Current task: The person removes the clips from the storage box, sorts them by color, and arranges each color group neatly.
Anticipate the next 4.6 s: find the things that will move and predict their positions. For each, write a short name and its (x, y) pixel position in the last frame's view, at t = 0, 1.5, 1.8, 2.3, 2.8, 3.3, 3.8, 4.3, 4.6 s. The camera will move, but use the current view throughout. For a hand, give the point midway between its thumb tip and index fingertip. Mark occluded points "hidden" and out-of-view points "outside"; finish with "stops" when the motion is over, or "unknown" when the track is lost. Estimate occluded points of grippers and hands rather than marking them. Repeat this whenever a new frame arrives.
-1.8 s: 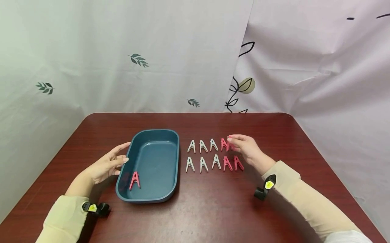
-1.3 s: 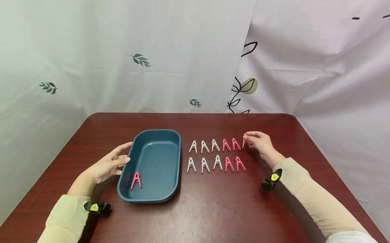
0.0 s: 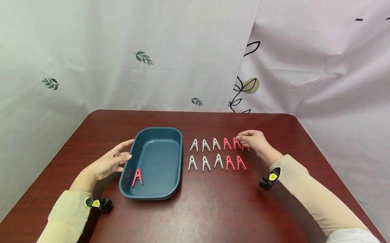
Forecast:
right hand: (236, 137) (178, 154) (165, 160) (147, 163) (137, 165) (129, 177) (132, 179) (137, 181) (138, 180)

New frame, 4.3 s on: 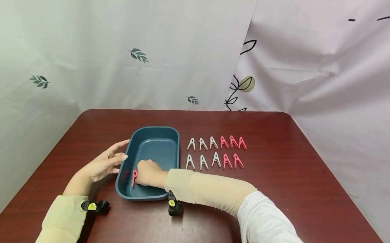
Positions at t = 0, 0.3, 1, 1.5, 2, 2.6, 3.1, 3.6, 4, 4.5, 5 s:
pink clothespin: (135, 177) (134, 178) (139, 180) (142, 177) (147, 172) (158, 162) (166, 154) (178, 149) (188, 145) (199, 143) (212, 143)
right hand: (134, 182) (135, 181) (140, 181) (142, 179) (147, 174) (158, 167) (165, 160) (177, 156) (186, 151) (197, 150) (211, 149)

